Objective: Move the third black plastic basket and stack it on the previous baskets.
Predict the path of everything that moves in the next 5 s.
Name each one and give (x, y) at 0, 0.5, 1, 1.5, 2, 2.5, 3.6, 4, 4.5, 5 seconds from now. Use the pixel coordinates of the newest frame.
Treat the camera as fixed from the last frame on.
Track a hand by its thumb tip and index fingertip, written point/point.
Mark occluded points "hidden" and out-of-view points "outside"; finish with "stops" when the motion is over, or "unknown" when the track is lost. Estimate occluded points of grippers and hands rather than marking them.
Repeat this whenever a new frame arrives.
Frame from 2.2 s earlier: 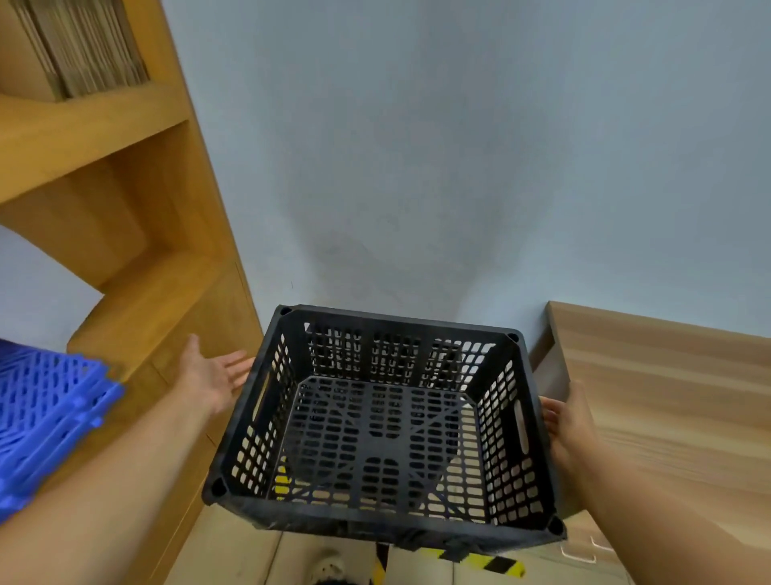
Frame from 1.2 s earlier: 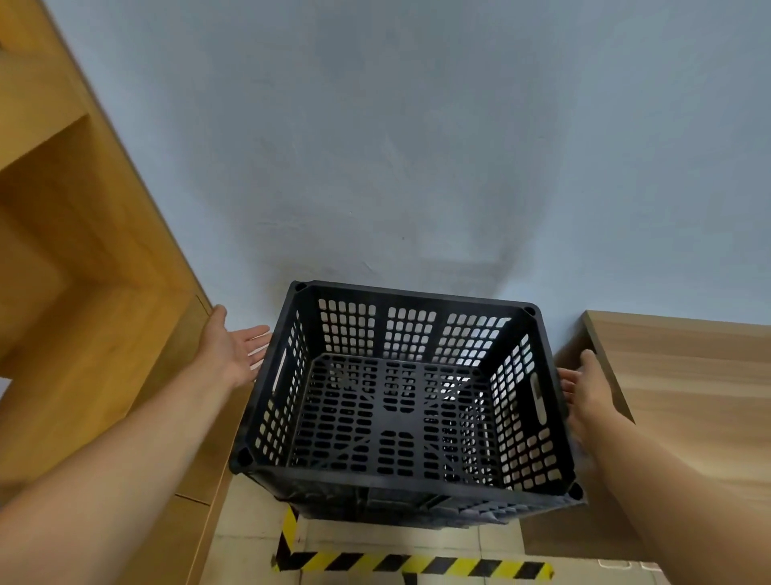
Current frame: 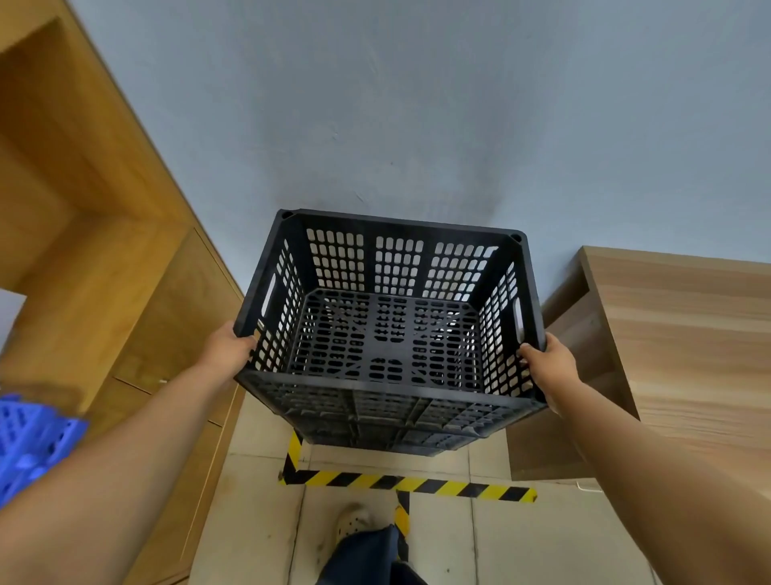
left hand: (256, 335)/(254, 328) (249, 330)/(250, 324) (248, 332)/(247, 326) (273, 331)/(250, 294) (276, 331)/(264, 293) (284, 344)/(282, 314) (341, 241)/(340, 196) (389, 248)/(393, 196) (433, 245)/(441, 218) (652, 461)/(685, 450)
right hand: (524, 345)/(528, 336) (517, 337)/(521, 329) (519, 342)/(522, 335) (484, 344)/(504, 310) (474, 345)/(493, 313) (472, 340)/(481, 318) (473, 252)/(492, 216) (465, 254)/(488, 212) (493, 285)/(523, 247) (694, 563)/(765, 541)

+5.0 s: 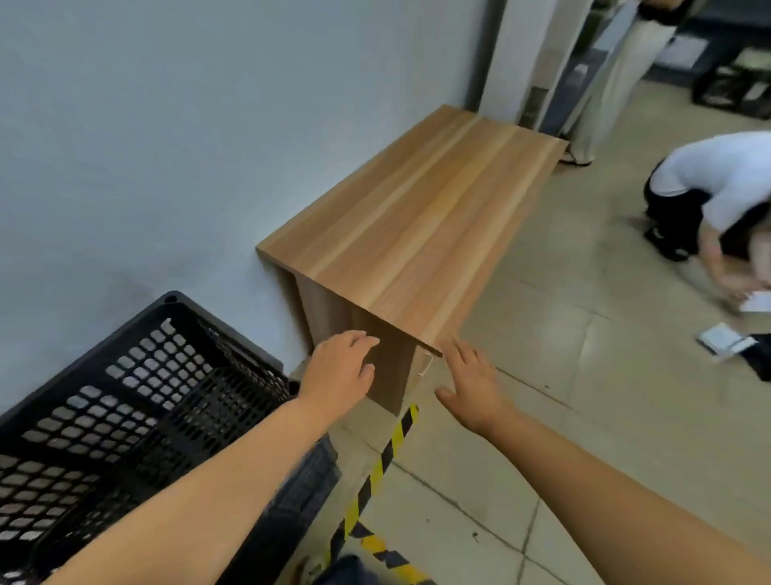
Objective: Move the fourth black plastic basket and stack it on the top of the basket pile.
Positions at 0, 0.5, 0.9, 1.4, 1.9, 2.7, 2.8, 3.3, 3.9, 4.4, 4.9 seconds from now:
left hand: (371, 358)/(379, 331) (707, 490)/(729, 456) outside outside outside outside outside outside outside outside outside
right hand: (435, 381)/(443, 332) outside outside outside unknown

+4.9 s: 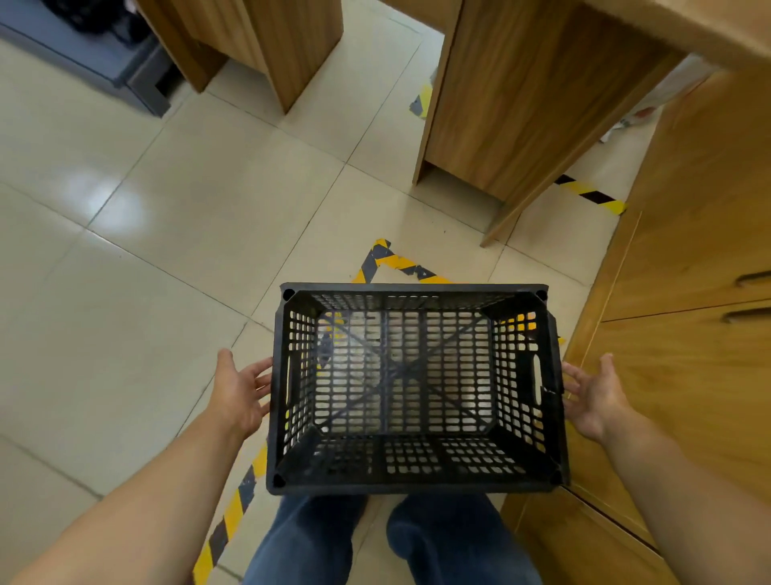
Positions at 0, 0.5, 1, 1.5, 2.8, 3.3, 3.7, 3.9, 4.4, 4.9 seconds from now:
black plastic basket: (416, 386) (323, 392) (103, 406) outside outside hidden hidden hidden hidden hidden
left hand: (227, 349)/(282, 361) outside/(85, 377) outside unknown
right hand: (605, 350)/(556, 363) (590, 292)/(515, 334) (271, 77)/(273, 217) outside unknown

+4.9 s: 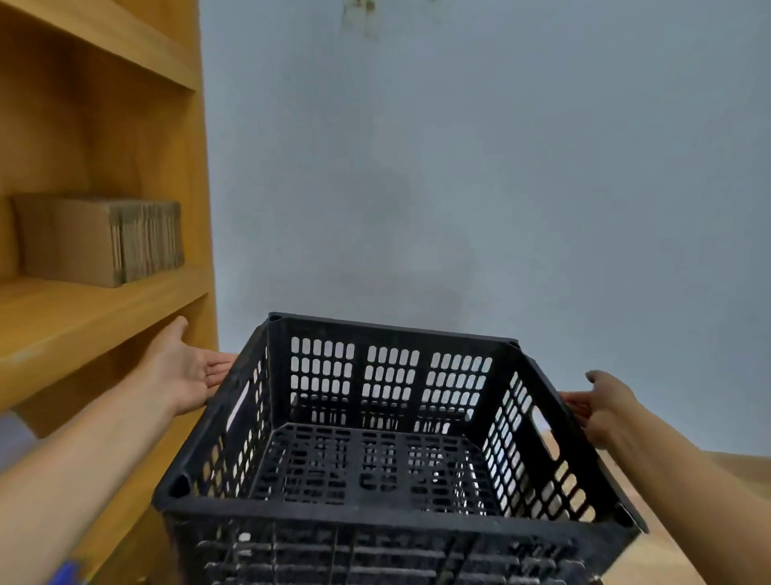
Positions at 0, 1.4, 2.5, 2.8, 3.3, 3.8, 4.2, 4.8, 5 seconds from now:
black plastic basket: (392, 458) (386, 413) stops
left hand: (193, 317)/(245, 364) (298, 314)/(302, 331) (303, 354)/(290, 388) (299, 360)/(280, 396) (398, 396)/(382, 360) (381, 389)/(372, 353) (303, 352)/(310, 328) (309, 333)/(314, 316) (318, 323)/(315, 298)
right hand: (584, 374)/(554, 396) (507, 345)/(501, 355) (494, 370)/(503, 352) (479, 366)/(487, 354) (415, 367)/(429, 341) (393, 372)/(406, 353) (456, 357)/(473, 347) (457, 359)/(466, 350) (453, 344)/(458, 331)

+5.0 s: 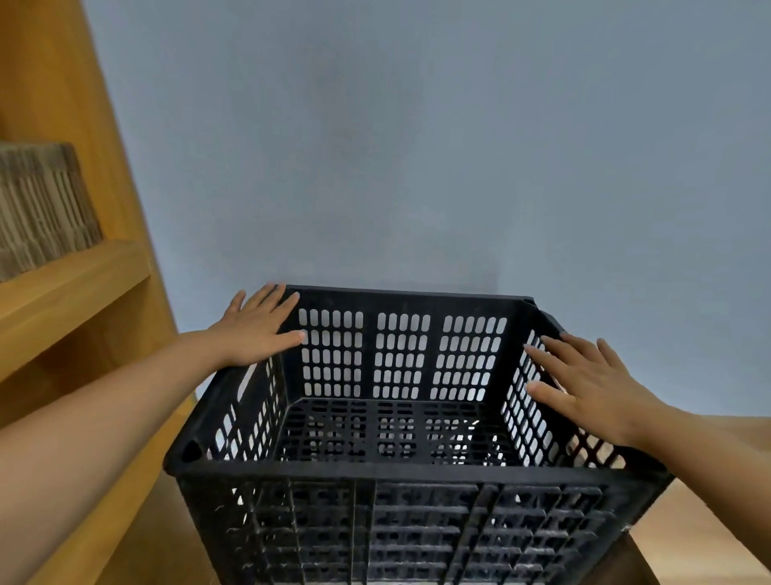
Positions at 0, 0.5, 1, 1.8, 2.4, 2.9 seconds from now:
left hand: (305, 332)/(297, 290) (328, 312)/(311, 267) (396, 314)/(391, 279) (445, 327)/(440, 290) (469, 432)/(444, 426) (473, 458)/(419, 440)
right hand: (540, 385)/(521, 338) (488, 311)/(485, 275) (481, 312)/(476, 280) (486, 320)/(482, 279) (503, 428)/(498, 361) (531, 465)/(526, 421)

